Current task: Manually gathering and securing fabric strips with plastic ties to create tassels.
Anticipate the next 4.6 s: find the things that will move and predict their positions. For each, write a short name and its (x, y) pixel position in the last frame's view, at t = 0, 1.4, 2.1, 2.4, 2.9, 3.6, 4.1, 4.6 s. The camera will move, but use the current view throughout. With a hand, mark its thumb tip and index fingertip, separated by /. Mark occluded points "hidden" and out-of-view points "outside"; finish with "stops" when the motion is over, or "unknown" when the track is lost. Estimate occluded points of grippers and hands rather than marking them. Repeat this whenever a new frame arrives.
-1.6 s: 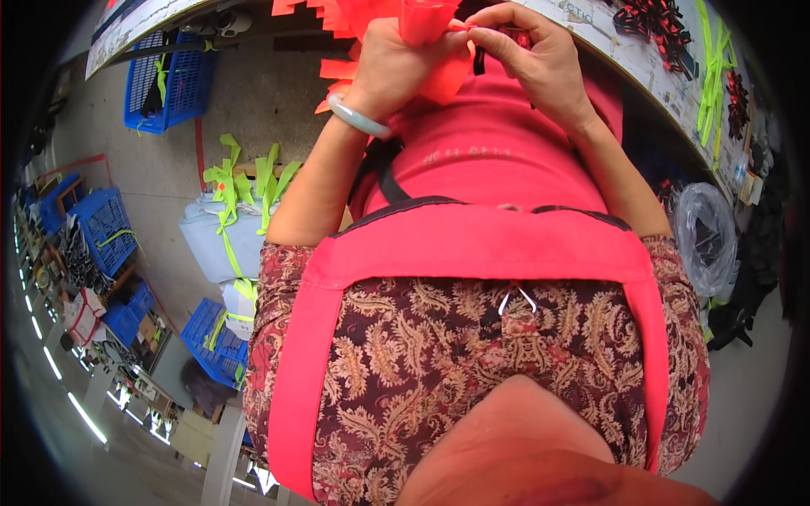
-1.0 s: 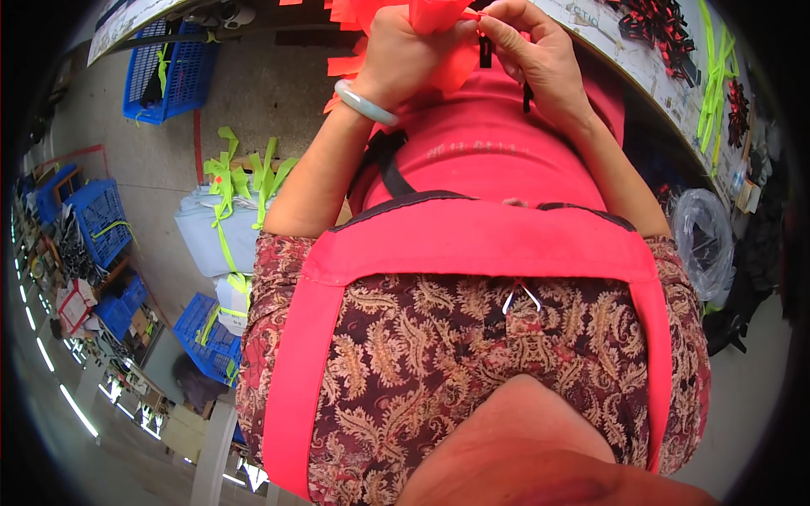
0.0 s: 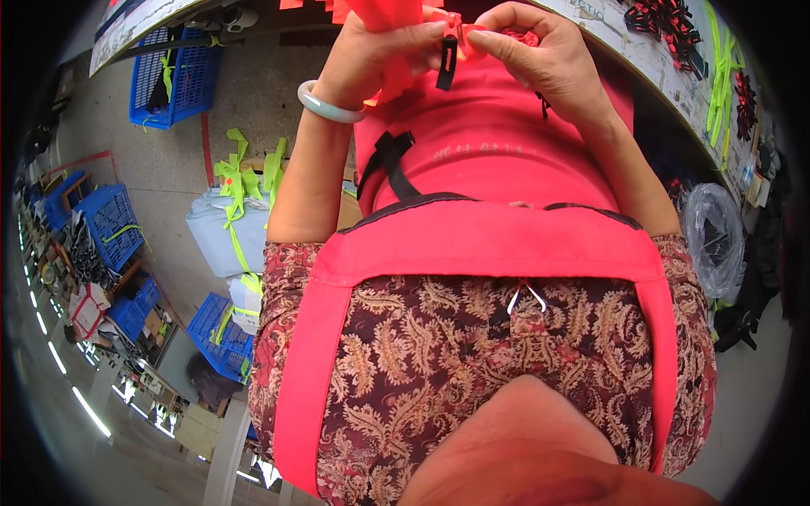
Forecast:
bundle of orange fabric strips: (390, 25) (419, 25) (424, 24) (424, 26) (426, 26) (426, 22) (434, 22) (408, 11)
orange zipper strip: (468, 42) (456, 29) (460, 28) (458, 29) (459, 29) (458, 26) (466, 26) (467, 23)
zipper slider with black pull: (448, 57) (460, 57) (457, 57) (455, 63) (460, 64) (456, 61) (463, 63) (463, 41)
handful of black and red zipper pulls: (530, 51) (520, 46) (524, 45) (519, 46) (509, 42) (512, 41) (519, 39) (527, 37)
left hand: (443, 23)/(448, 22) (457, 37)/(461, 28) (458, 35)/(463, 26) (457, 41)/(463, 33) (450, 35)/(458, 31) (466, 29)/(469, 18) (464, 36)/(469, 27) (472, 20)/(472, 13)
right hand: (480, 34)/(478, 35) (470, 37)/(466, 17) (472, 35)/(470, 17) (465, 39)/(463, 21) (467, 35)/(472, 24) (471, 30)/(473, 15) (475, 31)/(474, 18) (476, 34)/(475, 23)

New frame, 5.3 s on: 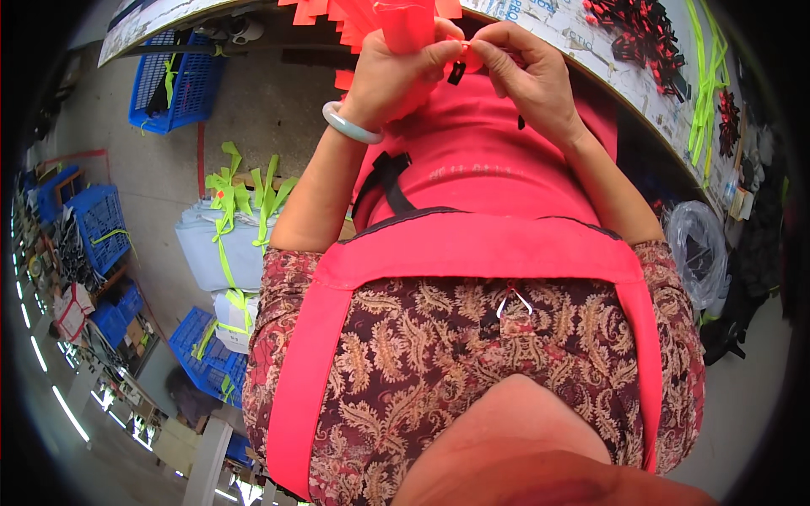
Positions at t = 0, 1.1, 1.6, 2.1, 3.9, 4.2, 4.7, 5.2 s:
bundle of orange fabric strips: (408, 35) (418, 29) (303, 64) (366, 50) (398, 38) (434, 64) (408, 43) (415, 54)
orange zipper strip: (471, 56) (476, 59) outside outside hidden hidden hidden hidden
orange zipper strip: hidden hidden hidden hidden (434, 76) (458, 65) (445, 74) (440, 91)
zipper slider with black pull: (458, 68) hidden outside hidden hidden hidden hidden hidden
handful of black and red zipper pulls: (519, 76) hidden hidden hidden hidden (514, 122) (500, 86) (508, 102)
left hand: (458, 47)/(459, 41) (469, 55)/(465, 52) (346, 44)/(348, 39) (414, 42)/(416, 41) (446, 46)/(444, 38) (452, 58)/(447, 53) (446, 36)/(447, 44) (453, 60)/(458, 61)
right hand: (481, 48)/(471, 49) (460, 77)/(460, 65) unknown

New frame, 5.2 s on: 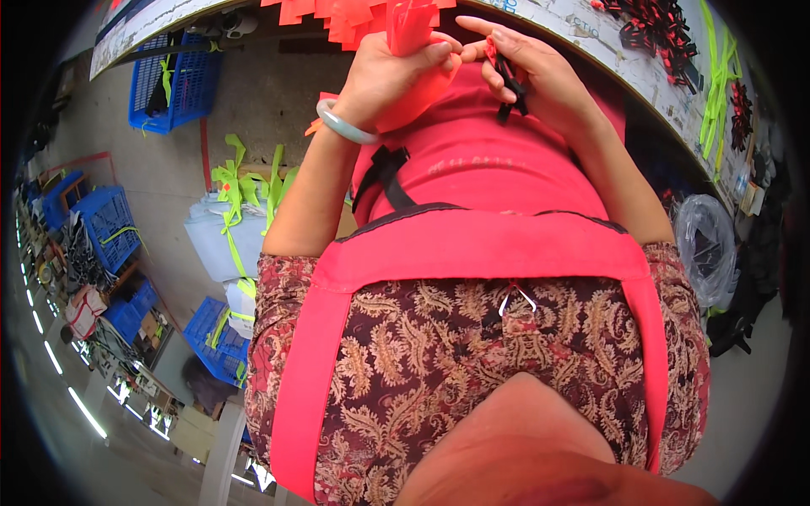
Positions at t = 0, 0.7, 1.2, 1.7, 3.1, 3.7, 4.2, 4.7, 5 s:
bundle of orange fabric strips: (411, 44) (427, 48) (429, 48) (416, 47) (366, 42) (400, 40) (401, 50) (404, 47) (409, 50)
orange zipper strip: (439, 82) (455, 54) (451, 71) (442, 77) (440, 63) (436, 48) (437, 53) stops
zipper slider with black pull: (495, 56) (470, 50) hidden hidden (436, 82) (426, 76) (429, 85) stops
handful of black and red zipper pulls: (511, 91) (512, 81) hidden hidden (500, 95) (492, 52) (495, 61) stops
left hand: (451, 50)/(456, 49) (461, 57)/(466, 57) (460, 60)/(460, 57) (447, 47)/(450, 43) (413, 50)/(423, 42) (437, 52)/(437, 41) (434, 56)/(442, 48) (438, 56)/(445, 42) (437, 58)/(444, 52)
right hand: (496, 27)/(462, 30) (475, 55)/(468, 42) (472, 62)/(464, 41) (462, 83)/(446, 56) (447, 55)/(447, 57) (449, 54)/(441, 33) (448, 63)/(442, 42) (448, 60)/(446, 41) (447, 64)/(450, 51)

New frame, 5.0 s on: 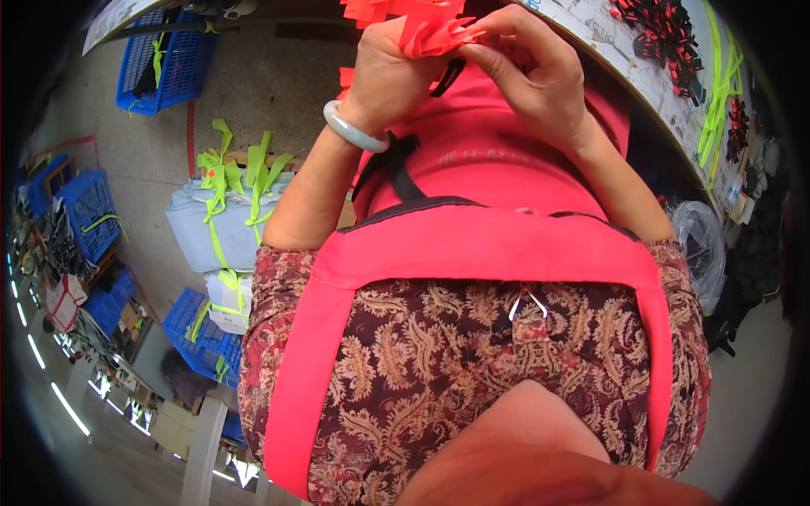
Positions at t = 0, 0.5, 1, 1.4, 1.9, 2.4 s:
bundle of orange fabric strips: (428, 35) (431, 34) (427, 30) (464, 71) (498, 80) (503, 78)
orange zipper strip: (463, 42) (465, 38) (465, 42) (506, 42) (539, 63) (543, 61)
zipper slider with black pull: (448, 76) (450, 74) (458, 78) (519, 64) (547, 43) (527, 40)
handful of black and red zipper pulls: (518, 55) (517, 55) (535, 82) (545, 99) hidden hidden
left hand: (457, 46)/(464, 42) (459, 44)/(460, 40) (459, 49)/(463, 39) (498, 33)/(508, 41) (530, 29)/(542, 36) (533, 29)/(541, 33)
right hand: (475, 52)/(480, 38) (468, 48)/(464, 30) (475, 48)/(471, 34) (522, 34)/(518, 38) (548, 21)/(548, 27) (557, 11)/(555, 23)

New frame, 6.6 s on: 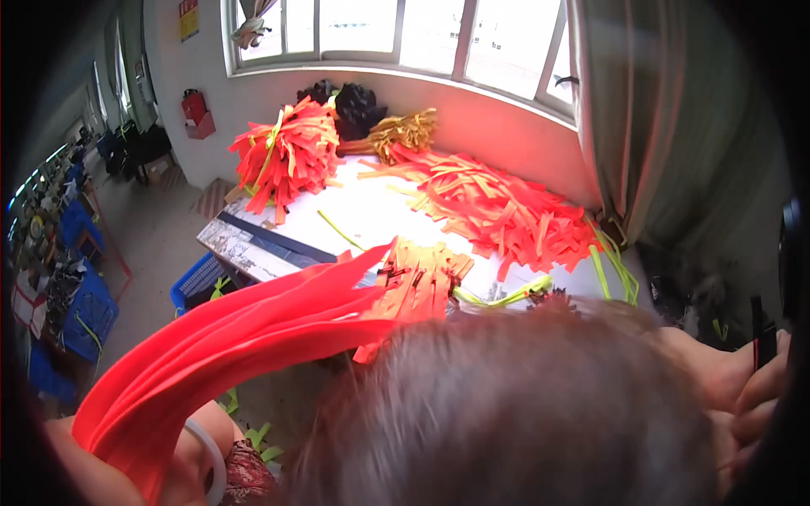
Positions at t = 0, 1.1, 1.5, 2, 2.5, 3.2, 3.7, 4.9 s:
bundle of orange fabric strips: (158, 386) (311, 422) (416, 389) (417, 396) (410, 395) (420, 392) (420, 393) (444, 399)
orange zipper strip: hidden hidden hidden hidden (439, 390) (431, 414) (433, 420) (459, 412)
handful of black and red zipper pulls: (762, 339) hidden hidden hidden hidden hidden (459, 426) (483, 419)
left hand: outside (362, 425)/(340, 382) (444, 385)/(449, 378) (437, 390)/(438, 397) (417, 377)/(434, 386) (437, 398)/(437, 396) (438, 391)/(439, 396) (459, 398)/(463, 403)

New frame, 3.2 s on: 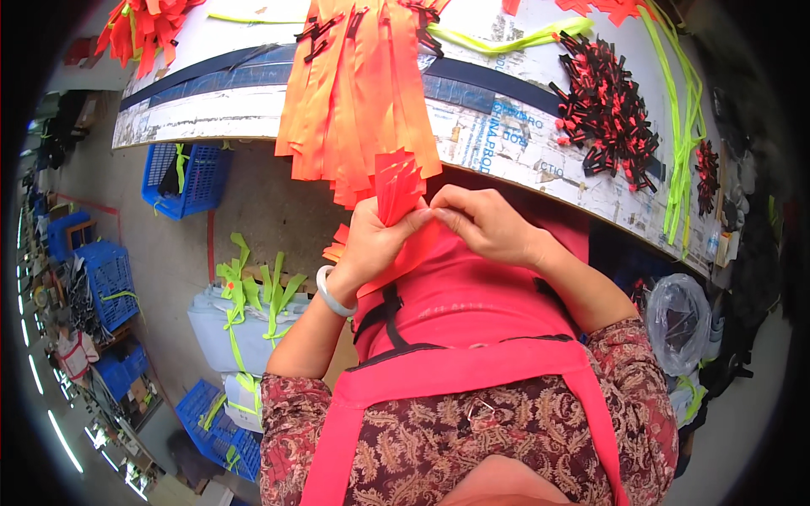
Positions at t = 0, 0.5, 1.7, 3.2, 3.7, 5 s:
bundle of orange fabric strips: (395, 209) (394, 212) (434, 217) (395, 222) (400, 230) (385, 228)
orange zipper strip: (416, 245) (426, 244) (460, 238) (428, 248) (435, 259) (424, 261)
zipper slider with black pull: hidden hidden (474, 209) (436, 250) (437, 264) (423, 257)
handful of black and red zipper pulls: hidden (469, 243) (499, 252) (482, 235) (485, 248) (474, 246)
left hand: (422, 216)/(423, 211) (424, 203)/(427, 211) (459, 215)/(466, 222) (427, 221)/(432, 220) (430, 235)/(434, 234) (411, 227)/(419, 227)
right hand: (440, 215)/(438, 213) (456, 203)/(441, 205) (481, 203)/(463, 206) (452, 232)/(451, 233) (451, 241)/(455, 246) (441, 243)/(444, 242)

